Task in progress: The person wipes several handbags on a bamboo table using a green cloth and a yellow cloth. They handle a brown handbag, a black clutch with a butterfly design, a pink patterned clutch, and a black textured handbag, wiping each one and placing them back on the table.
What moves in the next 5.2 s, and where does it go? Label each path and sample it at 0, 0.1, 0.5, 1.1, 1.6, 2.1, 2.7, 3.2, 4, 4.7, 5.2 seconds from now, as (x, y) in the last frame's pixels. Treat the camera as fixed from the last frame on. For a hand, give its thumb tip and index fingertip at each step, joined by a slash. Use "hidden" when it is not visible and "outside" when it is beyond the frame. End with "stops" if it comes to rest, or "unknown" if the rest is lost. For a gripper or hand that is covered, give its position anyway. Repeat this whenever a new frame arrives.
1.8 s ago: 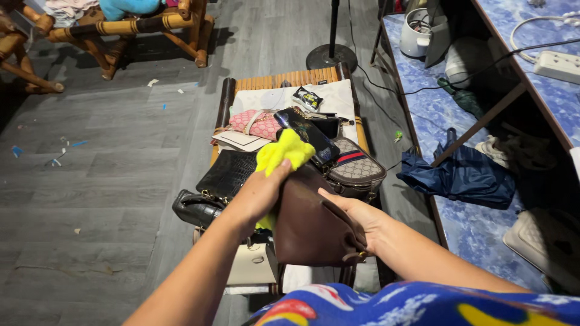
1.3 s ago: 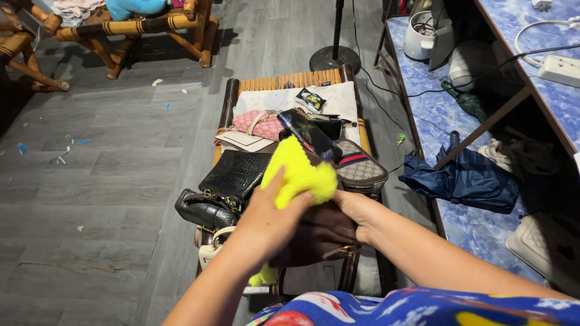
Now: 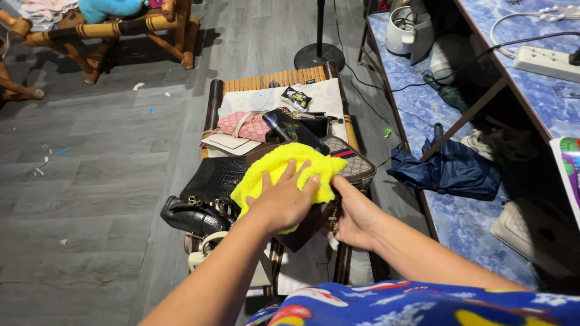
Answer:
yellow cloth: (285, 170) (283, 169) (289, 176) (294, 156) (239, 103) (280, 161) (236, 163) (223, 180) (254, 141) (344, 134) (216, 150)
brown leather handbag: (306, 219) (308, 221) (304, 214) (314, 195) (314, 182) (324, 183) (320, 196) (311, 196) (338, 181) (361, 179) (327, 128)
left hand: (317, 181)/(307, 162) (316, 180)/(305, 163) (319, 212)/(310, 176) (304, 156)/(304, 159) (273, 120)/(273, 136) (305, 149)/(277, 141) (229, 139)/(241, 150) (193, 137)/(208, 152) (257, 147)/(249, 153) (360, 135)/(349, 109) (195, 112)/(206, 116)
right hand: (331, 177)/(311, 190) (326, 180)/(314, 196) (344, 182)/(322, 190) (334, 163)/(313, 169) (334, 173)/(329, 181) (329, 191)/(342, 161) (365, 204)/(361, 179) (367, 207)/(352, 187) (392, 174)/(369, 171) (366, 177)/(361, 128) (382, 124)/(372, 92)

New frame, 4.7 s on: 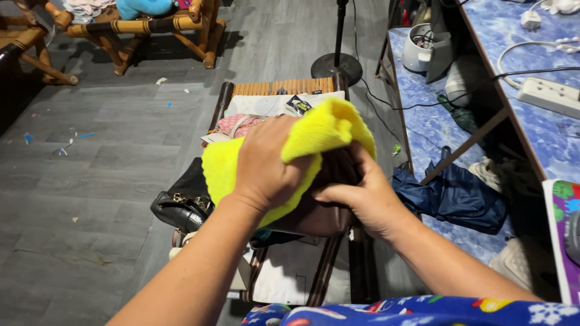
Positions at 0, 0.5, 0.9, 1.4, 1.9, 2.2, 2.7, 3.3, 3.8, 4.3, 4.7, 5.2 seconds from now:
yellow cloth: (299, 149) (197, 155) (215, 150) (202, 159) (195, 67) (237, 102) (224, 135) (222, 176) (222, 179) (221, 178) (217, 170) (208, 148)
brown leather handbag: (319, 195) (299, 145) (291, 138) (284, 167) (263, 115) (272, 94) (264, 76) (278, 100) (266, 103) (257, 93) stops
left hand: (314, 151)/(307, 125) (174, 111)/(188, 115) (227, 97)/(238, 105) (215, 115)/(206, 135) (221, 54)/(209, 62) (240, 86)/(231, 71) (223, 125)/(213, 121) (230, 162)/(221, 149) (232, 165)/(223, 151) (229, 162)/(221, 150) (224, 156)/(217, 151) (196, 121)/(202, 119)
right hand: (322, 193)/(327, 143) (345, 142)/(344, 107) (337, 121)/(329, 122) (326, 151)/(315, 160) (291, 99)/(302, 123) (264, 48)/(242, 85) (265, 52)/(264, 64) (276, 92)/(278, 98) (250, 102)/(263, 96) (245, 107)/(251, 90) (258, 121)/(257, 103) (303, 159)/(311, 140)

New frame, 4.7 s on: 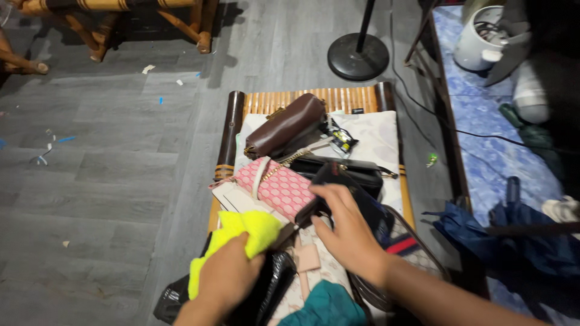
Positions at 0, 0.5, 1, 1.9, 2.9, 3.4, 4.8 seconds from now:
yellow cloth: (240, 235) (236, 256) outside stops
black butterfly clutch: (353, 199) (347, 202) (356, 185) outside outside outside outside
teal green cloth: (328, 306) (328, 306) (328, 306) outside (352, 318) outside outside
left hand: (260, 256)/(247, 240) (224, 254)/(230, 234) outside/(328, 295) outside outside/(352, 317) outside outside
right hand: (315, 219)/(313, 189) (372, 249)/(382, 218) (376, 229)/(378, 190) outside outside outside outside

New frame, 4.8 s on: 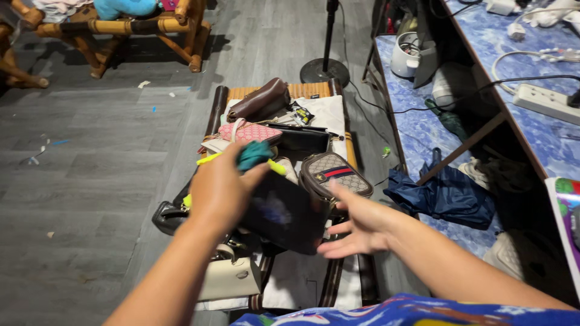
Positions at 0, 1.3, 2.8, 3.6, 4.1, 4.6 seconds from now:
yellow cloth: (207, 163) (230, 170) (270, 223) (309, 259) (292, 232) (319, 250)
black butterfly clutch: (283, 213) (366, 214) (300, 257) (320, 262) (333, 266) (347, 284)
teal green cloth: (255, 156) (280, 202) stops
left hand: (265, 168)/(246, 148) (257, 188)/(250, 171) (282, 183)/(273, 173) (338, 220)/(319, 199) (307, 199)/(286, 188) (331, 217)/(314, 204)
right hand: (336, 186)/(339, 210) (373, 171)/(326, 171) (293, 195)/(271, 195) (300, 216)/(276, 215) (324, 209)/(298, 206) (324, 218)/(298, 219)

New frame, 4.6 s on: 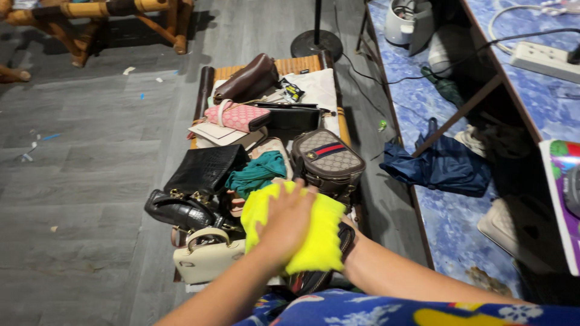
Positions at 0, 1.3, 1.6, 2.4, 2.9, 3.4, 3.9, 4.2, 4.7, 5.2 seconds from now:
yellow cloth: (297, 226) (270, 181) (289, 151) (275, 121) (240, 129) (218, 54) (244, 96) (286, 102) (289, 106) (278, 79)
black butterfly clutch: (331, 258) (302, 211) (335, 168) (303, 155) (281, 130) (274, 99) (315, 124) (312, 147) (358, 150) (292, 130)
left hand: (311, 194)/(296, 183) (285, 173)/(281, 162) (317, 144)/(300, 135) (302, 105)/(282, 94) (251, 82)/(262, 100) (242, 65)/(217, 36) (217, 40)/(239, 43) (322, 83)/(315, 76) (320, 106)/(303, 93) (271, 44)/(270, 59)
right hand: (306, 196)/(280, 199) (297, 158)/(268, 162) (315, 129)/(286, 127) (299, 110)/(270, 116) (288, 95)/(241, 125) (312, 81)/(268, 113) (331, 88)/(306, 95) (319, 81)/(289, 81) (315, 81)/(280, 77) (292, 71)/(259, 83)

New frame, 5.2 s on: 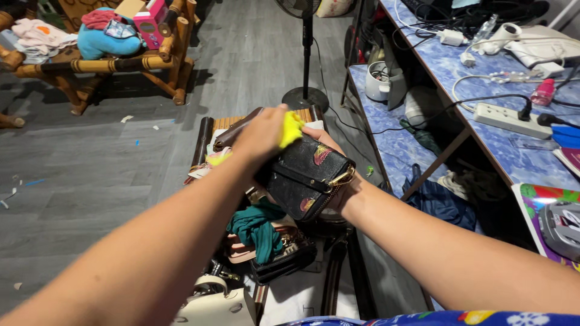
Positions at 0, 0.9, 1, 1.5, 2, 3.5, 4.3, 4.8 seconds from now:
yellow cloth: (286, 129) (263, 116) (290, 136) (259, 135) (239, 139) (245, 176) (245, 169) (230, 162)
black butterfly clutch: (304, 177) (309, 157) (326, 157) (292, 191) (261, 188) (286, 135) stops
left hand: (283, 102)/(278, 113) (274, 129)/(269, 118) (299, 157)/(292, 129) (285, 134)/(273, 119) (238, 115)/(235, 136) (243, 172)/(245, 179) (241, 157)/(242, 170) (226, 141)/(222, 145)
right hand: (304, 126)/(274, 135) (343, 129)/(290, 141) (335, 125)/(302, 137) (291, 134)/(264, 128) (275, 146)/(231, 158) (292, 139)/(293, 140) (311, 160)/(309, 156) (306, 183)/(304, 180)

